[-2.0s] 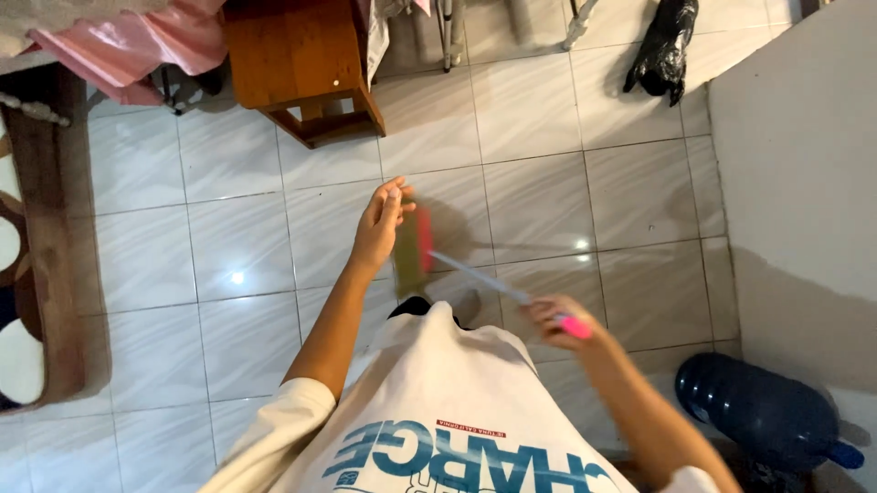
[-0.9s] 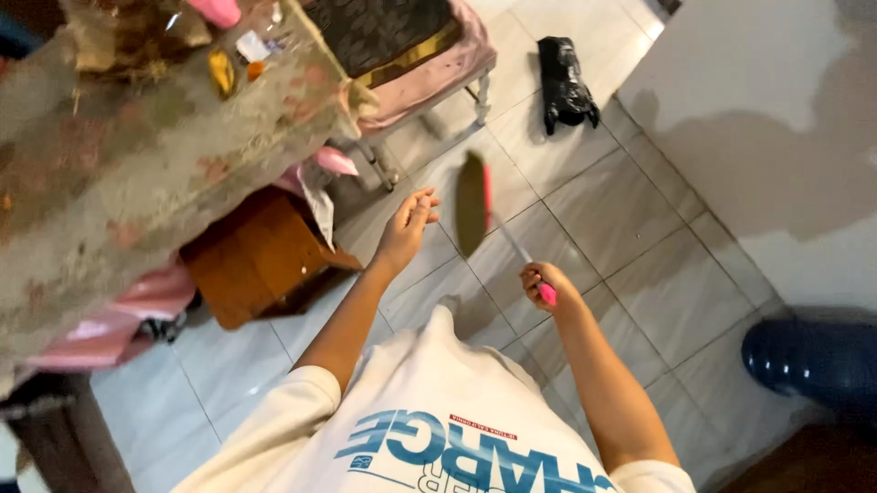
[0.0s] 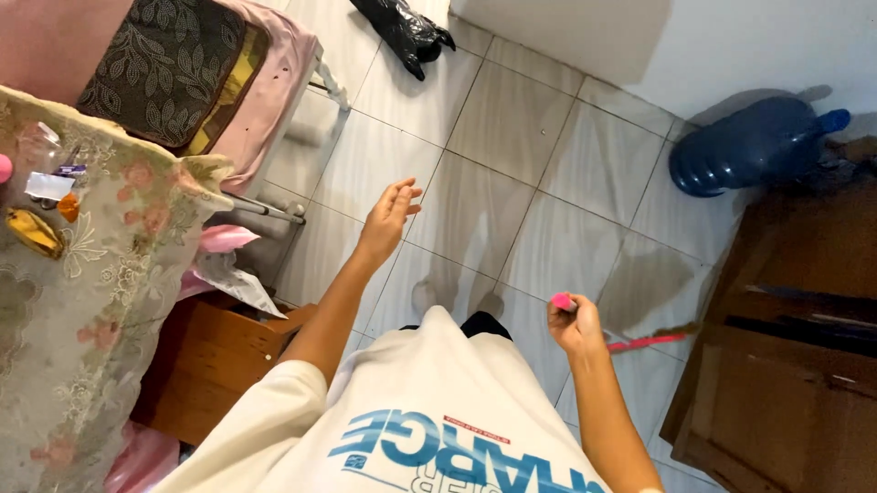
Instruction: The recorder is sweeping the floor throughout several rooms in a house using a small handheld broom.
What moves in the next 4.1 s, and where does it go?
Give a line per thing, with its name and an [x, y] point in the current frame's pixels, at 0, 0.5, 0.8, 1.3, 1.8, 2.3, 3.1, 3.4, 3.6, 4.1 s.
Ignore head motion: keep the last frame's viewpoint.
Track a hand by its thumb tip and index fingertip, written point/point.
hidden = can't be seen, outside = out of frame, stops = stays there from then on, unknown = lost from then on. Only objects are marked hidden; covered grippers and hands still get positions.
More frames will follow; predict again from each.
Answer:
broom with pink head and grey handle: [617, 345] [493, 164] [633, 197] [633, 185] [676, 114] [608, 104] [713, 51] [650, 29] outside outside
left hand: [406, 190]/[415, 180] [423, 180]/[430, 172] [470, 156]/[472, 150] [533, 130]/[529, 123] [544, 78]/[540, 77] outside/[517, 2] outside outside outside [502, 6]/[483, 18]
right hand: [564, 292]/[570, 299] [545, 235]/[552, 240] [694, 261]/[695, 262] [592, 195]/[602, 201] [742, 162]/[742, 164] [562, 117]/[566, 118] [656, 40]/[663, 40] [596, 43]/[599, 46] outside outside

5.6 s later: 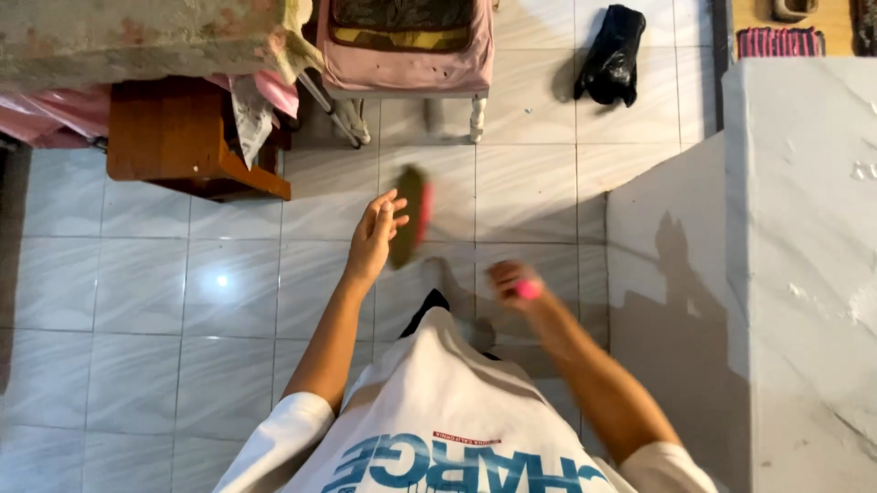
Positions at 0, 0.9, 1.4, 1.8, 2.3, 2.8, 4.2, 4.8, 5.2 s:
broom with pink head and grey handle: [432, 230] [385, 150] [413, 128] [454, 163] [600, 57] [609, 219] [664, 4] outside outside
left hand: [385, 204]/[395, 193] [358, 108]/[371, 103] [311, 121]/[326, 120] [393, 87]/[406, 84] [436, 77]/[444, 78] [575, 80]/[583, 85] outside outside outside
right hand: [500, 269]/[507, 268] [423, 166]/[433, 172] [393, 174]/[401, 177] [525, 183]/[525, 185] [593, 162]/[598, 169] [675, 207]/[677, 213] [634, 32]/[639, 45] outside outside

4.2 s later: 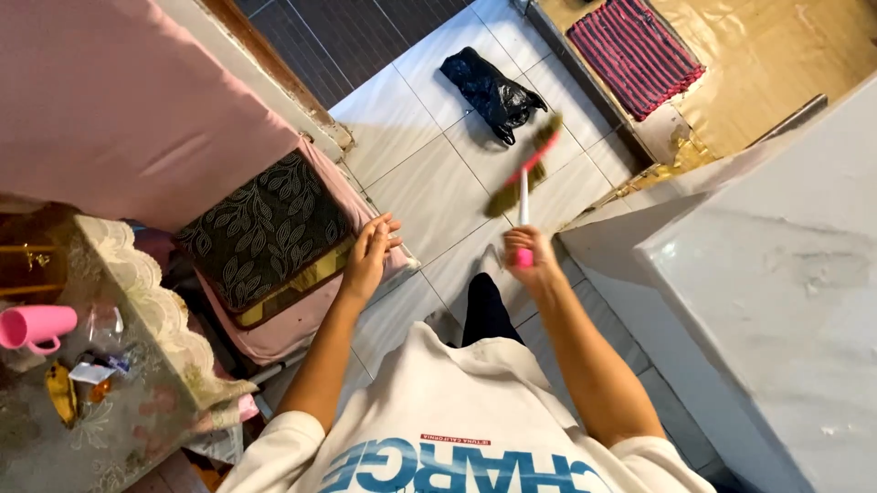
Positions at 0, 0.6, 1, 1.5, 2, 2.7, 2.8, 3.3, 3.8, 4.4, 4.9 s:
broom with pink head and grey handle: [525, 189] [600, 123] [627, 62] outside outside outside outside outside outside outside outside
left hand: [380, 227]/[390, 214] [444, 95]/[450, 92] [483, 45]/[489, 47] outside outside outside outside outside outside outside outside
right hand: [515, 225]/[529, 236] [552, 138]/[563, 144] [607, 107]/[616, 118] [603, 38]/[611, 46] outside outside outside outside outside outside outside

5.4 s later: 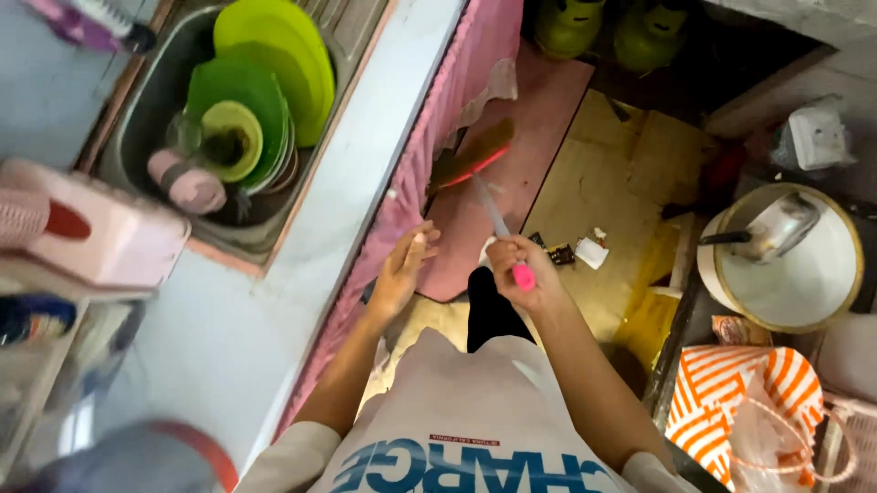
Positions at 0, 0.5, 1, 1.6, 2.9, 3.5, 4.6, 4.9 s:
broom with pink head and grey handle: [484, 194] [576, 133] [549, 54] outside outside outside [764, 16] [753, 38]
left hand: [418, 238]/[430, 224] [489, 61]/[493, 63] outside outside outside outside outside outside
right hand: [505, 237]/[517, 246] [576, 164]/[586, 168] [570, 85]/[578, 95] [566, 20]/[573, 24] outside outside [748, 54]/[746, 61] [721, 56]/[719, 63]

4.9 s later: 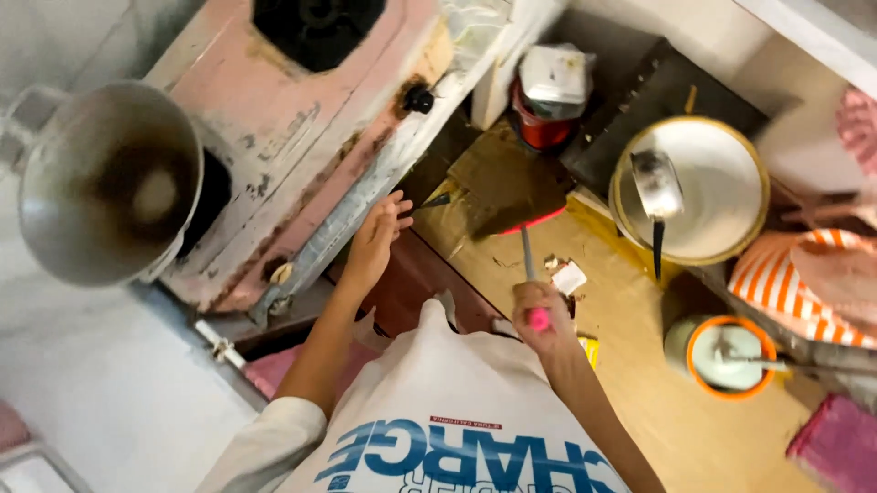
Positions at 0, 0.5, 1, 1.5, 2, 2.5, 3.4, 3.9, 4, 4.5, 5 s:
broom with pink head and grey handle: [525, 242] [497, 245] [589, 340] [554, 350] [661, 417] [641, 385] [705, 396] [678, 451] [682, 466] [622, 420] outside
white wrapper: [569, 278] [569, 278] [569, 278] [569, 278] [682, 380] [687, 388] [687, 388] [721, 442] [731, 472] outside outside
left hand: [389, 207]/[402, 194] [444, 194]/[459, 183] [499, 233]/[511, 222] [561, 280]/[569, 264] [613, 299]/[618, 283] [601, 296]/[606, 279] [634, 331]/[632, 310] [643, 353]/[639, 328] [647, 361]/[645, 337] [663, 382]/[663, 356] [697, 395]/[691, 371]
right hand: [533, 281]/[543, 290] [533, 301]/[539, 312] [566, 400]/[573, 420] [578, 444]/[584, 458] outside [636, 424]/[637, 438] [688, 445]/[687, 457] outside outside outside outside

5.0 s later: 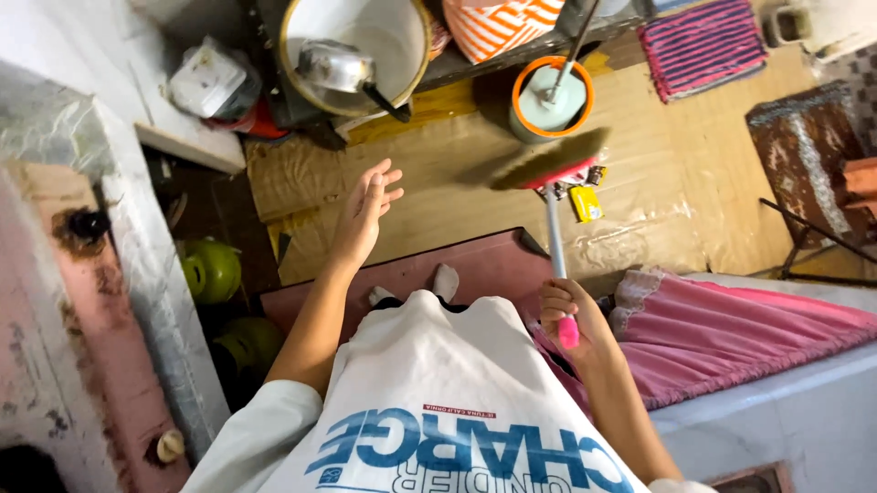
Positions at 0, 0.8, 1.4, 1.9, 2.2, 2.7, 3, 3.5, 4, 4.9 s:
broom with pink head and grey handle: [552, 212] [586, 199] [662, 201] [680, 169] [655, 208] [678, 178] [632, 180] [652, 173] [670, 167] [683, 206]
yellow wrapper: [585, 204] [585, 204] [585, 204] [626, 147] [643, 117] stops
black wrapper: [544, 185] [544, 185] [544, 185] [595, 128] [608, 113] stops
left hand: [374, 176]/[388, 161] [431, 106]/[441, 100] [605, 14]/[613, 26] outside/[637, 16] outside/[638, 11] outside/[636, 15] [635, 7]/[640, 25] [628, 3]/[634, 20] [631, 6]/[637, 25] [676, 78]/[678, 90]
right hand: [557, 278]/[567, 291] [599, 252]/[604, 265] [596, 289]/[587, 290] [615, 239]/[610, 243] [561, 233]/[558, 238] [601, 233]/[596, 237] [572, 203]/[569, 214] [580, 213]/[578, 227] [593, 237]/[586, 237] [621, 300]/[613, 297]

